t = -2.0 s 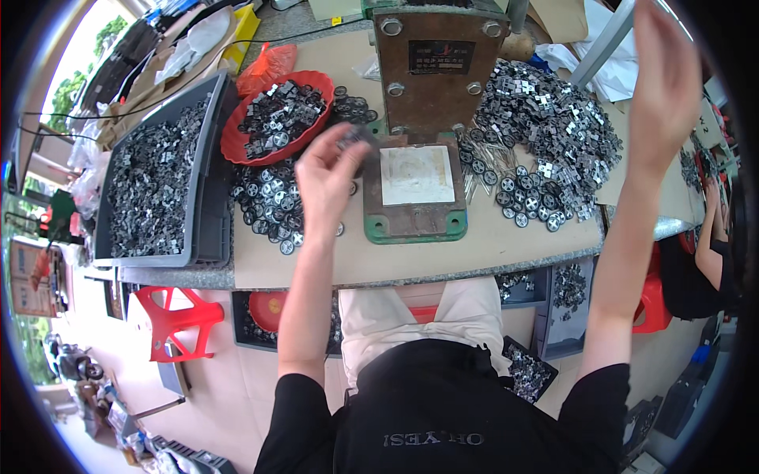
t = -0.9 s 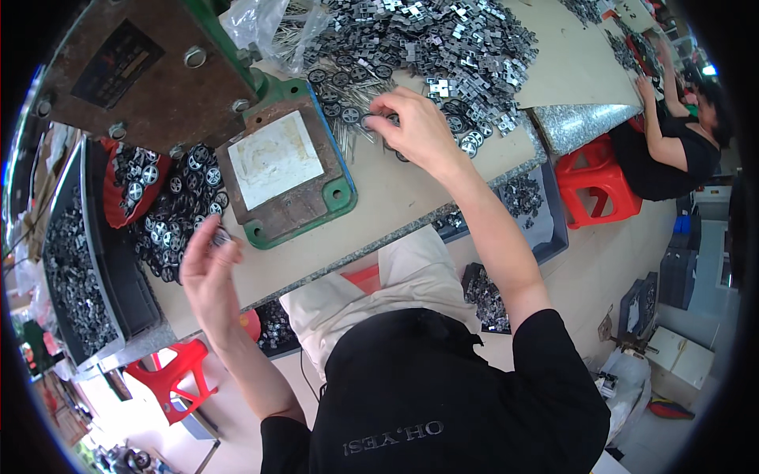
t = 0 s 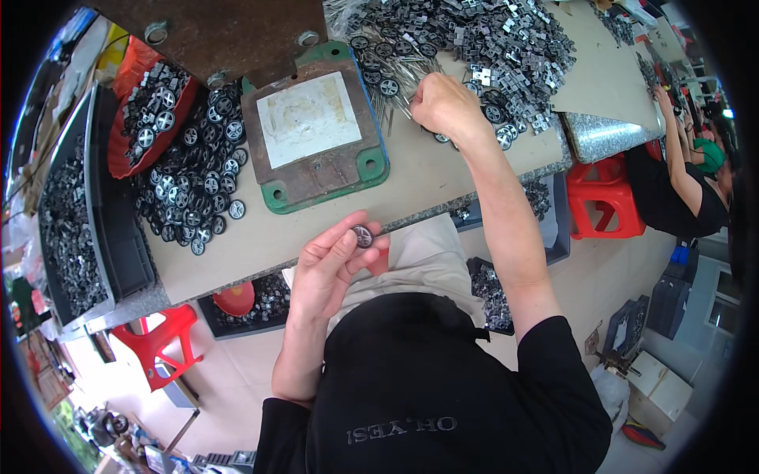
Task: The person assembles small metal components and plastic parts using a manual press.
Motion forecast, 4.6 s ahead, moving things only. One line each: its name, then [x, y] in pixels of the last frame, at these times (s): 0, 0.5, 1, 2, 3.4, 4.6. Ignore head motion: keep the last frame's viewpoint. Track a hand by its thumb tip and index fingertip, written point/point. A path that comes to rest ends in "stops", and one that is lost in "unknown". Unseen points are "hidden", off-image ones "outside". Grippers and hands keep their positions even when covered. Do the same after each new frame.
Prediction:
black and silver toy wheel: [361, 236] [374, 213] [390, 217] [392, 214] [406, 208] [400, 212]
thin metal axle: hidden [389, 177] [390, 211] [399, 211] [427, 199] [422, 201]
small grey gearbox: hidden hidden hidden hidden [467, 177] [450, 185]
left hand: [347, 235]/[361, 212] [360, 213]/[369, 197] [376, 214]/[380, 196] [387, 225]/[389, 195] [407, 217]/[404, 189] [404, 222]/[397, 195]
right hand: [424, 107]/[427, 106] [406, 180]/[398, 162] [402, 209]/[398, 190] [412, 212]/[413, 196] [480, 169]/[462, 168] [460, 181]/[446, 173]

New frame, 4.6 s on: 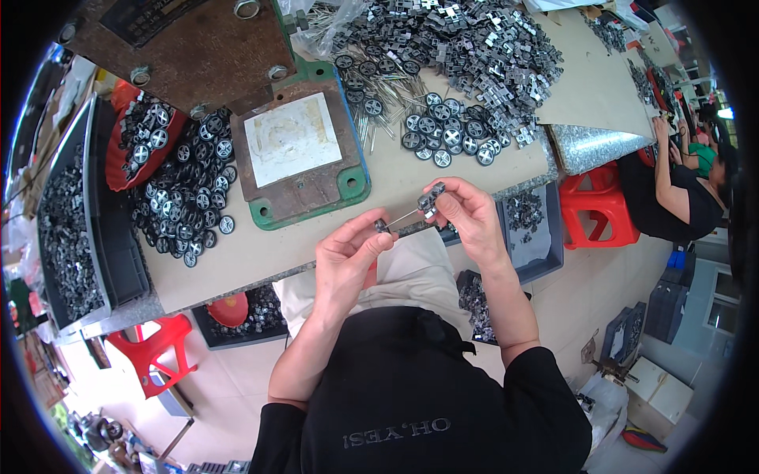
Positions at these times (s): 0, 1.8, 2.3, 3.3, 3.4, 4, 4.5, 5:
black and silver toy wheel: [382, 228] [386, 238] [395, 250] [378, 234] [383, 244] [380, 234] hidden hidden
thin metal axle: [403, 217] [399, 228] [404, 234] [394, 233] [397, 234] hidden hidden [394, 234]
small grey gearbox: [431, 201] [423, 215] [419, 220] [426, 228] [420, 223] [396, 230] [377, 239] [381, 240]
black and silver toy wheel: [442, 158] [442, 158] [442, 158] [442, 158] [442, 158] [442, 158] [436, 172] [402, 226]
right hand: [440, 197]/[427, 189] [421, 218]/[414, 213] [427, 220]/[416, 216] [426, 226]/[413, 223] [417, 231]/[408, 224] [394, 237]/[396, 221] [439, 174]/[450, 162] [408, 228]/[392, 213]

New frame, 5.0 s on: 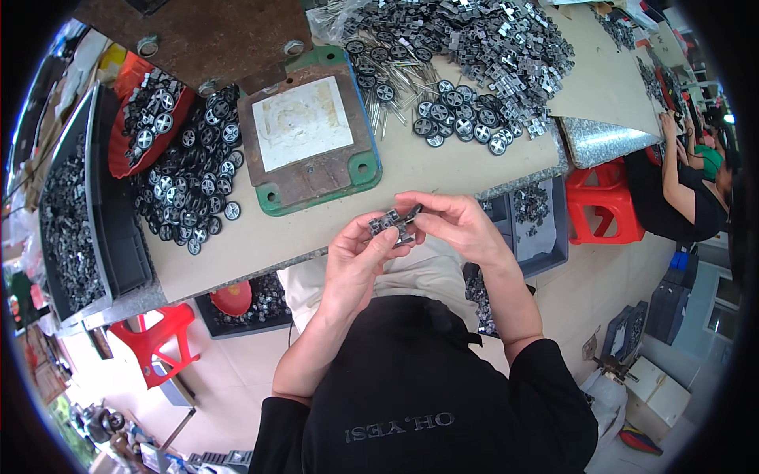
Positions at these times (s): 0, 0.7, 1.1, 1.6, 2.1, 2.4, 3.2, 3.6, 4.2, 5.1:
small grey gearbox: [391, 228] [384, 224] [384, 224] [382, 222] [392, 227] [384, 222] [382, 220] [370, 220] [293, 112] [292, 115]
black and silver toy wheel: [413, 213] [408, 207] [408, 206] [404, 208] [413, 216] [406, 209] [401, 208] [382, 198] [289, 94] [290, 100]
left hand: [386, 228]/[389, 213] [384, 227]/[385, 213] [382, 228]/[383, 211] [380, 227]/[380, 212] [390, 235]/[389, 216] [382, 227]/[383, 208] [378, 228]/[376, 209] [365, 222]/[361, 203] [295, 122]/[278, 110] [296, 123]/[283, 109]
right hand: [418, 215]/[402, 201] [420, 215]/[406, 193] [416, 215]/[408, 190] [409, 223]/[407, 195] [411, 230]/[405, 209] [411, 221]/[402, 198] [405, 221]/[401, 197] [392, 225]/[391, 208] [410, 146]/[408, 125] unknown

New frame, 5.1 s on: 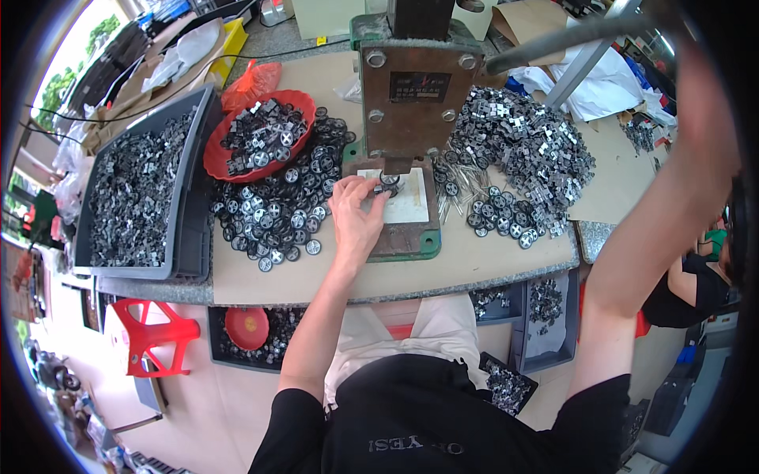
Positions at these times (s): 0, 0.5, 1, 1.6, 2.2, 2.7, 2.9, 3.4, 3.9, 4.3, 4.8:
small grey gearbox: [384, 190] [368, 185] hidden hidden hidden hidden hidden hidden hidden hidden hidden
black and silver toy wheel: [389, 178] [371, 173] hidden hidden hidden hidden hidden hidden hidden hidden hidden
black and silver toy wheel: hidden hidden hidden hidden hidden [379, 279] [405, 288] [419, 288] [425, 292] [428, 290] [421, 291]
thin metal axle: hidden hidden hidden hidden hidden hidden [469, 229] [447, 273] [432, 284] stops
left hand: [386, 196]/[378, 182] [371, 194]/[359, 181] [296, 216]/[289, 202] [315, 227]/[312, 212] [312, 220]/[310, 199] [375, 284]/[378, 262] [399, 294]/[404, 271] [409, 293]/[415, 270] [417, 298]/[424, 276] [426, 300]/[425, 275] [415, 295]/[421, 273]

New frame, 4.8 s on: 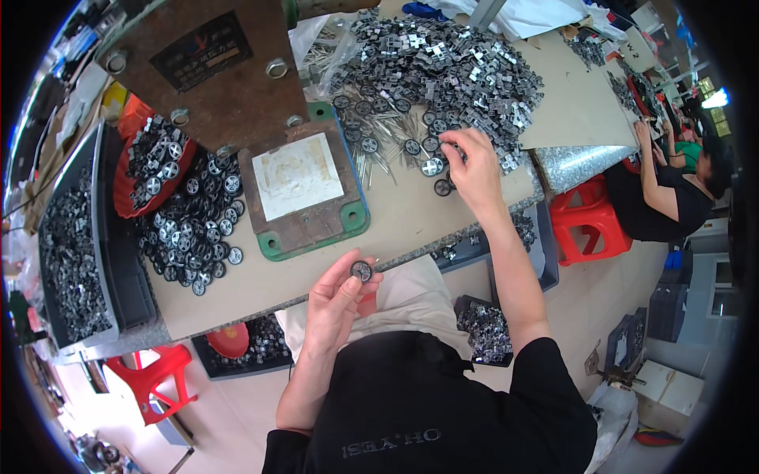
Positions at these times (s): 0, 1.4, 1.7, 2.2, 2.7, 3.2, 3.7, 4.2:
small grey gearbox: hidden [409, 247] [405, 245] [403, 250] [404, 263] [399, 257] [381, 270] [361, 272]
left hand: [354, 279]/[356, 250] [364, 279]/[360, 253] [366, 281]/[358, 255] [368, 289]/[360, 262] [370, 287]/[368, 263] [367, 284]/[360, 260] [366, 281]/[360, 258] [355, 277]/[352, 254]
right hand: [448, 147]/[445, 138] [406, 240]/[401, 234] [401, 244]/[400, 235] [399, 261]/[401, 246] [392, 267]/[398, 253] [397, 270]/[393, 257] [388, 273]/[381, 254] [382, 285]/[370, 258]

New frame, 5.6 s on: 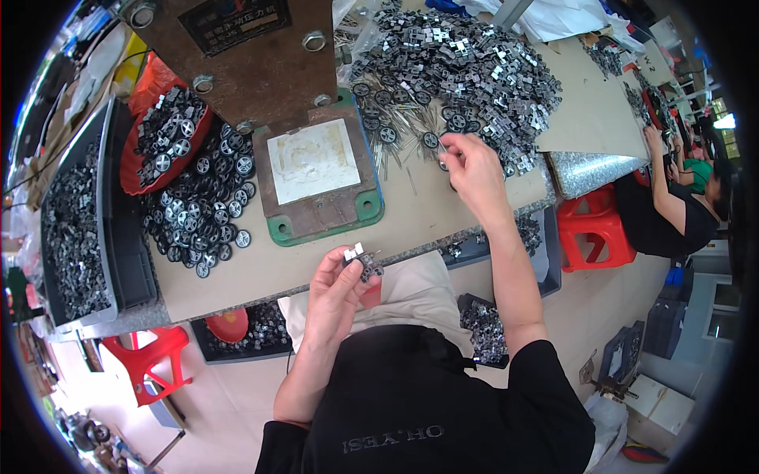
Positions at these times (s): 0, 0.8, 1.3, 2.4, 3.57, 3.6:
small grey gearbox: [362, 261] [374, 258] [369, 256] [374, 259] [316, 149] [316, 148]
black and silver toy wheel: [446, 141] [397, 235] [390, 240] [394, 247] [307, 134] [307, 134]
left hand: [352, 263]/[352, 249] [364, 261]/[362, 246] [363, 260]/[359, 246] [371, 266]/[365, 247] [307, 160]/[299, 152] [309, 160]/[300, 153]
right hand: [442, 155]/[445, 143] [403, 237]/[389, 227] [396, 254]/[387, 233] [395, 265]/[389, 237] [411, 198]/[410, 171] [414, 194]/[414, 168]

